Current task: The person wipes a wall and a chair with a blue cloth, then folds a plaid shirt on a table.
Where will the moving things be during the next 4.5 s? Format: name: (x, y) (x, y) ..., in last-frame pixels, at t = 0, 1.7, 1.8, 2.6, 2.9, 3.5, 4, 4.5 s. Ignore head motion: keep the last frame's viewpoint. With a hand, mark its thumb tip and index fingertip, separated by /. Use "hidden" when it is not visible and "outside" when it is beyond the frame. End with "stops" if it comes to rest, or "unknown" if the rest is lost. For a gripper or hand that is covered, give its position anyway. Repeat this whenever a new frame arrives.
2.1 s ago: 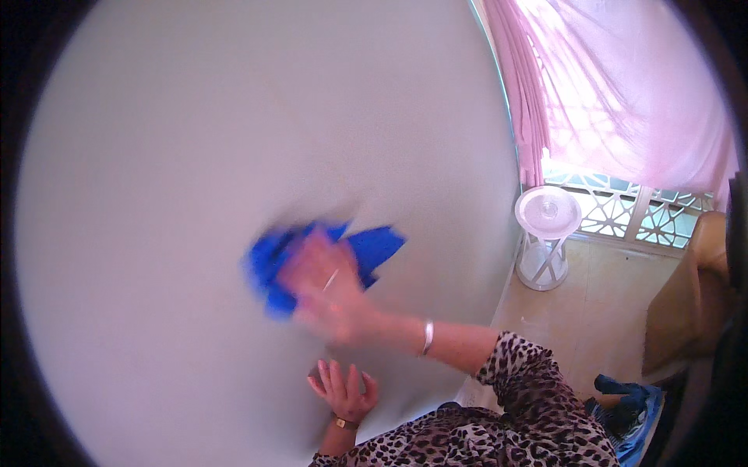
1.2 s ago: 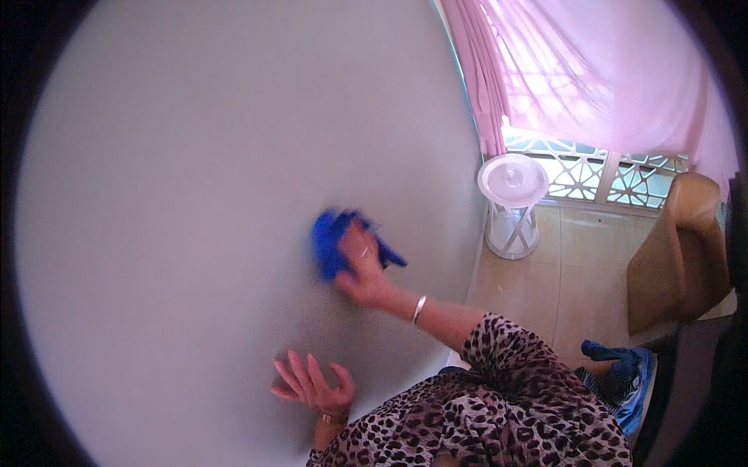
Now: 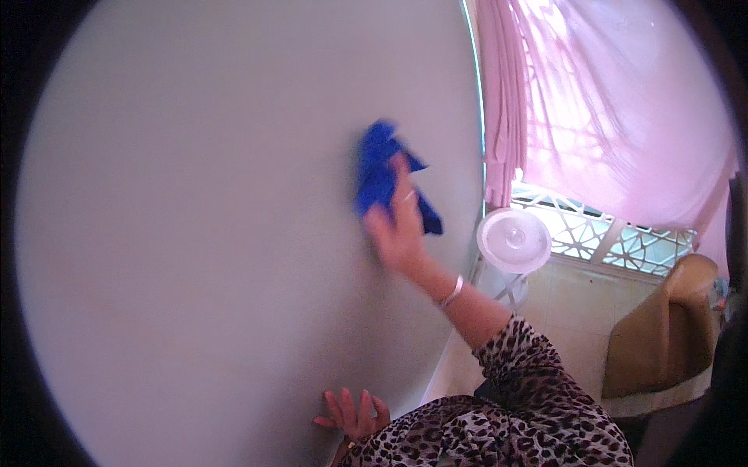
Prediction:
blue cloth: (386, 175) (394, 129) (409, 103) (470, 158) (411, 302) (415, 330) (420, 387) (419, 346)
left hand: (372, 400)/(360, 391) (397, 307)/(380, 288) (397, 307)/(381, 288) (411, 309)/(401, 284) (434, 324)/(425, 300) (425, 362)/(421, 339) (419, 370)/(421, 349) (428, 376)/(418, 350)
right hand: (366, 212)/(387, 166) (403, 169)/(396, 125) (409, 138)/(411, 98) (454, 171)/(465, 160) (406, 332)/(407, 304) (400, 353)/(415, 324) (432, 341)/(427, 350) (408, 352)/(420, 341)

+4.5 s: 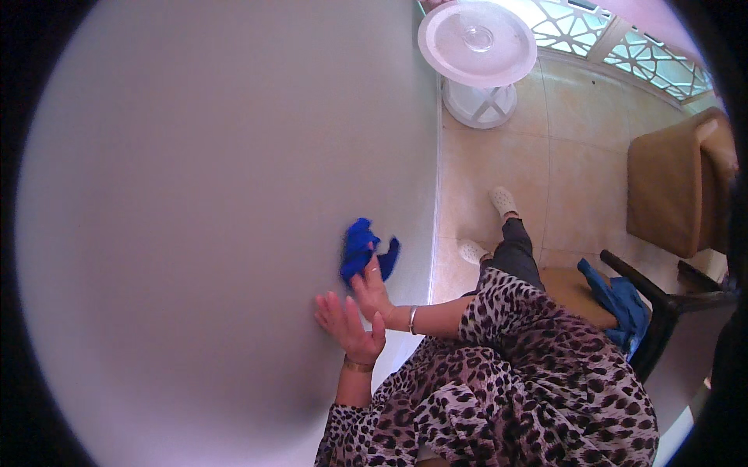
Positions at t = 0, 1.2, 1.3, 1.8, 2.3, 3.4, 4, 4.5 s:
blue cloth: (363, 252) (400, 166) (401, 248) (378, 132) (405, 248) (336, 191) (294, 184) (146, 244)
left hand: (377, 316)/(346, 297) (393, 319)/(372, 296) (388, 324)/(367, 300) (382, 338)/(357, 315) (379, 355)/(355, 326) (379, 334)/(338, 302) (291, 340)/(213, 303) (130, 328)/(64, 317)
right hand: (351, 269)/(364, 242) (398, 158)/(400, 160) (401, 225)/(399, 231) (378, 133)/(382, 137) (399, 222)/(391, 227) (327, 219)/(341, 185) (272, 217)/(288, 180) (170, 312)/(112, 266)

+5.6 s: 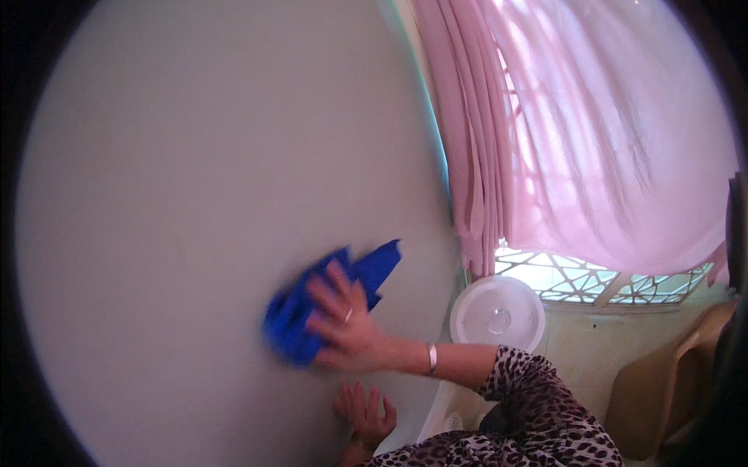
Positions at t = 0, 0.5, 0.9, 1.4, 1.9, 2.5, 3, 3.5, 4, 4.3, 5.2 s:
blue cloth: (321, 299) (339, 177) (409, 64) (386, 30) (444, 287) (362, 190) (398, 306) (440, 278) (463, 255) (468, 348) (511, 296)
clear glass ashtray: (498, 320) (498, 320) (498, 320) (498, 320) (498, 320) (498, 320) (498, 320) (498, 320) (498, 320) (498, 320) (495, 345)
left hand: (384, 404)/(373, 391) (372, 364)/(358, 345) (368, 305)/(350, 282) (361, 310)/(342, 291) (361, 307)/(339, 288) (359, 311)/(337, 292) (369, 306)/(343, 285) (398, 301)/(378, 273) (459, 353)/(457, 331) (468, 366)/(463, 343) (487, 351)/(480, 349)
right hand: (319, 343)/(307, 302) (327, 228)/(327, 184) (385, 70)/(397, 59) (372, 43)/(377, 27) (446, 264)/(443, 270) (368, 213)/(366, 175) (394, 334)/(396, 313) (446, 270)/(447, 278) (462, 256)/(461, 257) (473, 355)/(472, 346) (514, 308)/(512, 294)

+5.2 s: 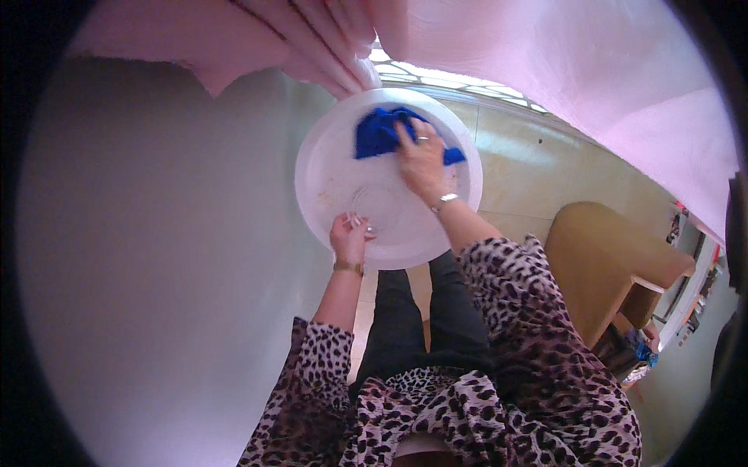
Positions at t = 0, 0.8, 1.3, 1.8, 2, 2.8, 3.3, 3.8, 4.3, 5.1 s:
blue cloth: (395, 132) (313, 152) (451, 147) (346, 116) (350, 223) (434, 152) (402, 234) (443, 242) (394, 272) (379, 303)
clear glass ashtray: (373, 212) (343, 259) (339, 266) (333, 265) (331, 268) (337, 270) (337, 266) (361, 273) (365, 321) (339, 422)
left hand: (363, 221)/(353, 213) (339, 272)/(328, 263) (339, 275)/(328, 266) (330, 275)/(319, 266) (329, 279)/(319, 268) (330, 277)/(319, 266) (329, 273)/(318, 262) (346, 269)/(335, 256) (353, 286)/(330, 248) (339, 378)/(299, 305)
right hand: (401, 153)/(396, 129) (335, 164)/(319, 158) (452, 172)/(451, 147) (344, 152)/(339, 128) (371, 238)/(347, 227) (439, 174)/(436, 151) (417, 247)/(405, 234) (437, 248)/(440, 247) (410, 294)/(442, 250) (405, 330)/(401, 260)

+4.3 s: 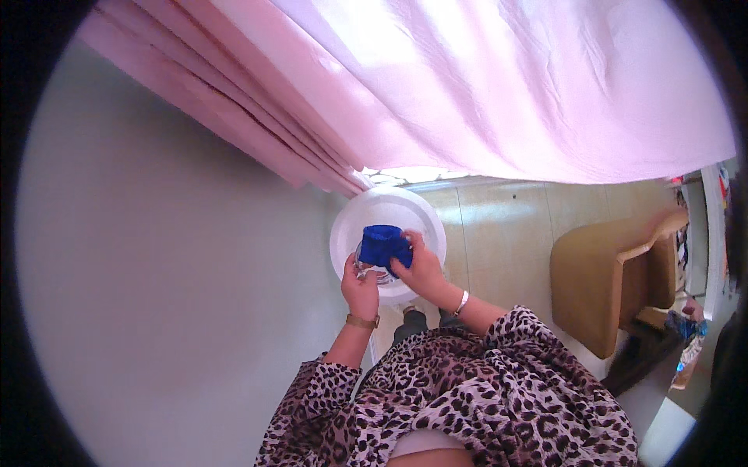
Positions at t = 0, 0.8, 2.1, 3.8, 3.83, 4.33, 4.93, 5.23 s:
blue cloth: (386, 246) (377, 246) (520, 273) (582, 273) (593, 259) (552, 294) (594, 282) (604, 292)
clear glass ashtray: (374, 264) (361, 272) (504, 264) (546, 274) (546, 272) (546, 281) (535, 309) (527, 295)
left hand: (370, 269)/(357, 253) (361, 276)/(345, 247) (496, 278)/(507, 244) (545, 269)/(532, 246) (542, 269)/(528, 246) (546, 281)/(536, 257) (537, 312)/(549, 291) (530, 307)/(541, 283)
right hand: (396, 257)/(405, 233) (388, 251)/(383, 230) (505, 298)/(511, 273) (588, 286)/(588, 279) (597, 278)/(598, 271) (568, 315)/(555, 304) (594, 310)/(591, 284) (603, 322)/(606, 290)

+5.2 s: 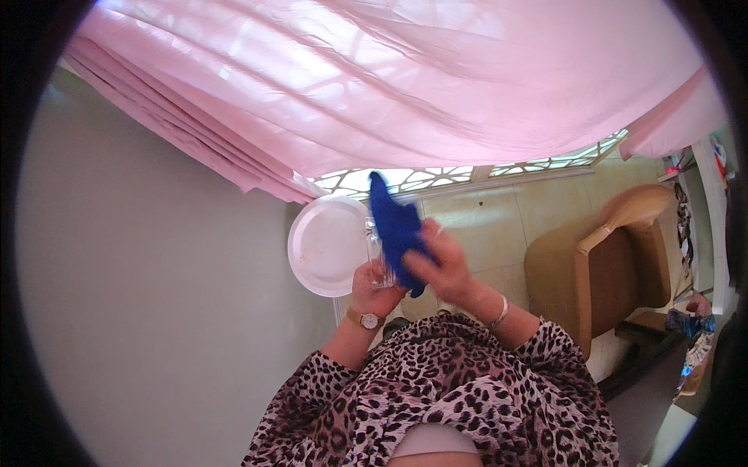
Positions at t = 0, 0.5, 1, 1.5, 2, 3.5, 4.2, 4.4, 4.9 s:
blue cloth: (396, 231) (425, 280) (433, 238) (419, 220) (403, 237) (419, 279) (387, 323) (386, 328) (384, 318)
clear glass ashtray: (381, 252) (371, 242) (406, 242) (396, 249) (409, 271) (360, 293) (345, 262) (339, 264) (338, 268)
left hand: (383, 262)/(399, 244) (363, 261)/(365, 248) (398, 257)/(395, 246) (384, 258)/(381, 230) (395, 271)/(398, 252) (355, 296)/(349, 297) (344, 268)/(336, 267) (338, 271)/(330, 267) (336, 277)/(330, 273)
right hand: (406, 259)/(402, 230) (421, 254)/(415, 272) (417, 246)/(419, 243) (415, 239)/(423, 234) (415, 245)/(414, 220) (438, 292)/(433, 279) (408, 341)/(399, 320) (404, 348)/(399, 325) (402, 337)/(397, 317)

